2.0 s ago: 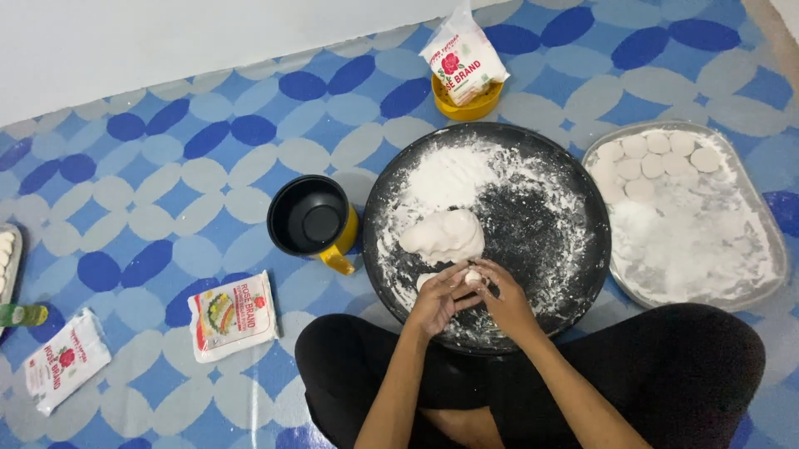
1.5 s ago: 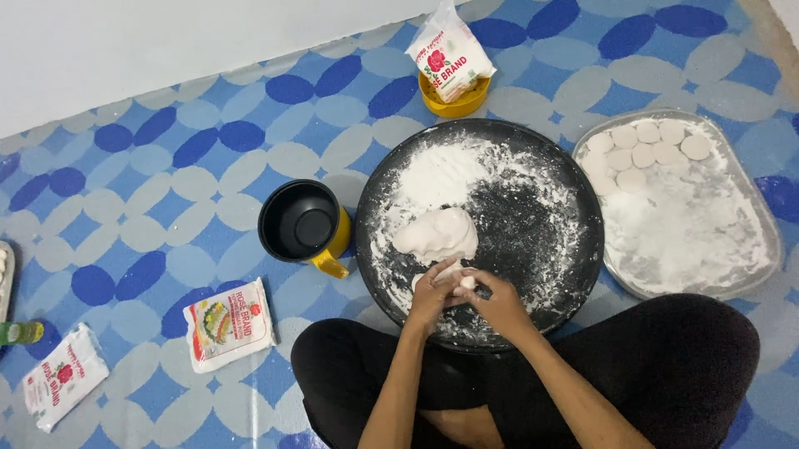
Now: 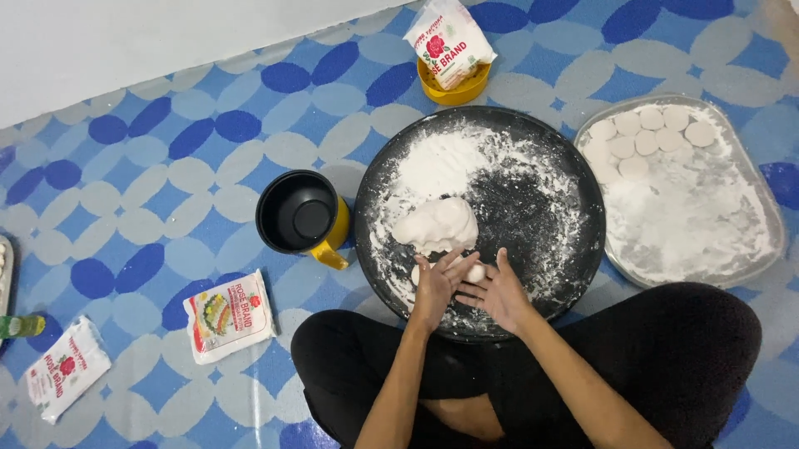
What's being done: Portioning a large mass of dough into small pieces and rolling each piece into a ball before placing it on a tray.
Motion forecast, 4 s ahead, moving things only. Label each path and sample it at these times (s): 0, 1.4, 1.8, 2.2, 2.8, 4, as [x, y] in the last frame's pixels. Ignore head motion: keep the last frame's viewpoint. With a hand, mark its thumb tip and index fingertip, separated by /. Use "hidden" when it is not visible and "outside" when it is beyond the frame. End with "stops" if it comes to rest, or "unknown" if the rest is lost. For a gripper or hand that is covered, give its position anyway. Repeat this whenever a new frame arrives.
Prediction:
small piece of white dough: [474, 273] [461, 289] [468, 291] [478, 295] hidden hidden
left hand: [411, 254]/[464, 244] [466, 255]/[478, 237] [398, 257]/[465, 225] [409, 276]/[474, 234] [354, 274]/[423, 220] [409, 265]/[471, 233]
right hand: [505, 248]/[471, 262] [457, 255]/[448, 220] [448, 254]/[457, 193] [487, 257]/[484, 196] [452, 288]/[444, 224] [428, 252]/[450, 176]

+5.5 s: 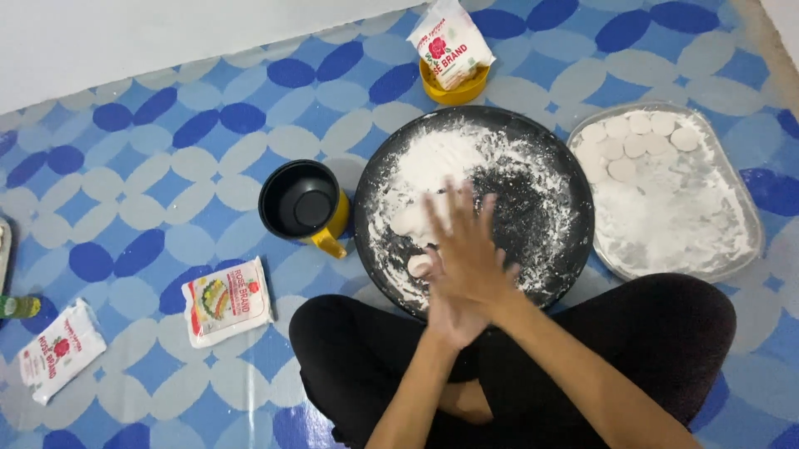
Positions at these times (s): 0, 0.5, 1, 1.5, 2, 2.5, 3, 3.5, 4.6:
small piece of white dough: hidden hidden [439, 262] hidden hidden hidden [439, 284] [432, 287] hidden
left hand: [425, 248]/[479, 231] [364, 251]/[427, 205] [398, 238]/[452, 214] [398, 228]/[452, 245] [408, 244]/[471, 210] [384, 254]/[450, 212] [363, 251]/[427, 203] [360, 256]/[422, 210] [375, 244]/[443, 207]
right hand: [413, 251]/[421, 192] [404, 327]/[397, 248] [431, 236]/[446, 177] [414, 242]/[437, 174] [432, 247]/[426, 179] [438, 309]/[422, 209] [514, 344]/[472, 187] [451, 365]/[429, 205] [436, 307]/[428, 290]

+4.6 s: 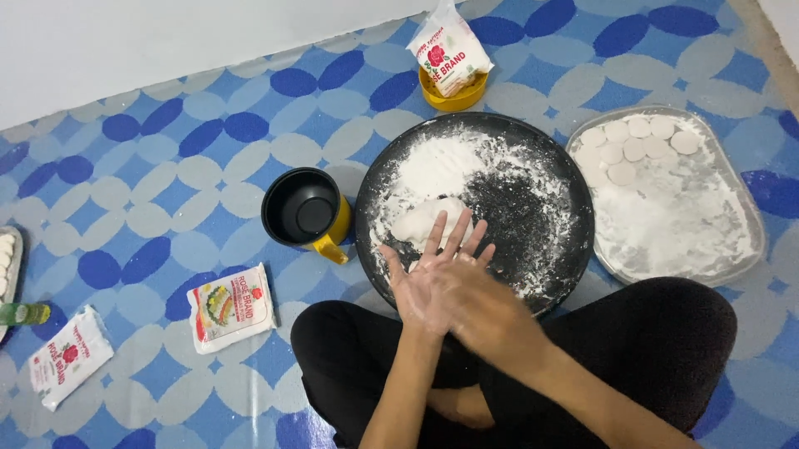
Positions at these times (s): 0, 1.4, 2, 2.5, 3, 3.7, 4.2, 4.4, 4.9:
small piece of white dough: hidden hidden [445, 292] [441, 287] [438, 285] [434, 282] [425, 271] [431, 271] [448, 270]
left hand: [376, 248]/[444, 210] [399, 235]/[457, 197] [381, 249]/[454, 209] [376, 245]/[443, 208] [408, 246]/[485, 212] [371, 241]/[435, 203] [361, 253]/[401, 183] [437, 263]/[440, 177] [452, 272]/[456, 187]
right hand: [437, 310]/[429, 293] [397, 285]/[390, 216] [482, 212]/[431, 163] [450, 230]/[453, 144] [389, 315]/[386, 218] [445, 274]/[449, 166] [540, 219]/[476, 208] [487, 249]/[435, 257] [453, 278]/[450, 276]

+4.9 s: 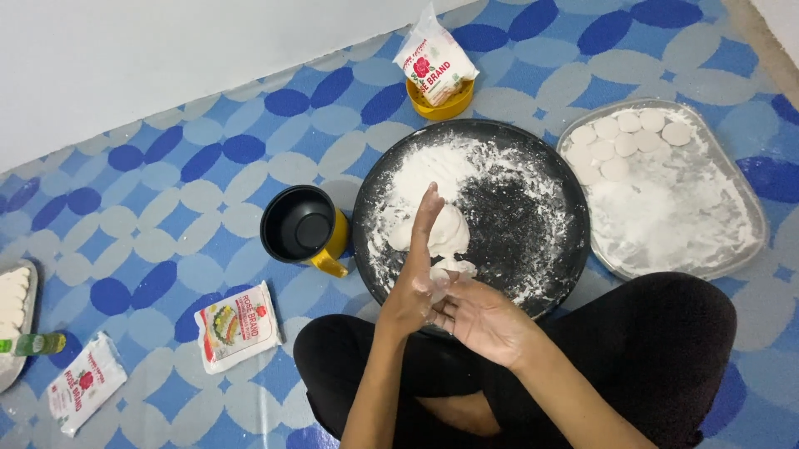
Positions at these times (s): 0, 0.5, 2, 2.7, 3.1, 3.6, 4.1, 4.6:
small piece of white dough: [438, 279] [419, 280] [423, 271] [422, 274] [414, 273] stops
left hand: [436, 283]/[441, 197] [350, 250]/[426, 197] [365, 235]/[446, 198] [357, 239]/[434, 191] [347, 238]/[427, 188] [346, 240]/[424, 191] stops
right hand: [447, 287]/[444, 284] [397, 362]/[404, 305] [403, 359]/[410, 269] [416, 342]/[410, 275] [436, 380]/[453, 307] [437, 361]/[446, 276] [423, 347]/[423, 263] [422, 348]/[422, 275]

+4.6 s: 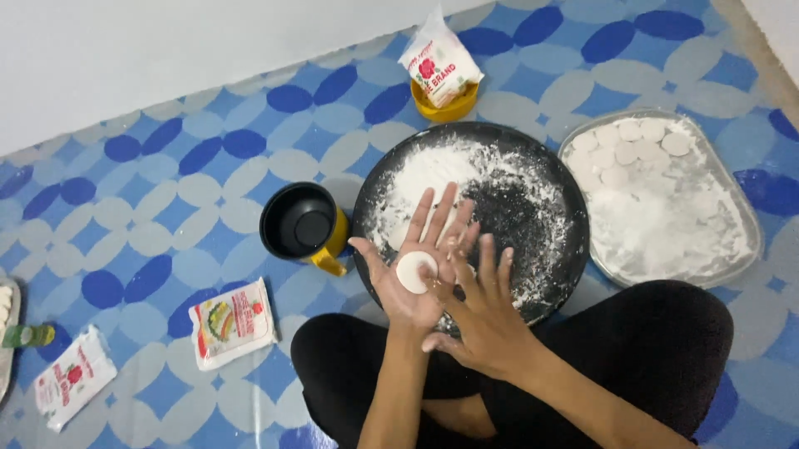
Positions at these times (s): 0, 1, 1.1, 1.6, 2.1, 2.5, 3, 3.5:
small piece of white dough: [416, 272] [414, 273] [413, 270] [420, 268] [448, 290] [457, 290] [487, 270] [658, 124]
left hand: [348, 237]/[431, 187] [350, 236]/[431, 189] [348, 233]/[429, 184] [355, 253]/[429, 189] [453, 297]/[495, 211] [487, 285]/[488, 208] [351, 230]/[440, 195] [394, 237]/[394, 271]
right hand: [421, 341]/[424, 269] [427, 361]/[441, 272] [419, 332]/[432, 253] [508, 283]/[494, 228] [492, 272]/[455, 272] [465, 288]/[459, 279] [510, 260]/[482, 250] [683, 119]/[673, 115]

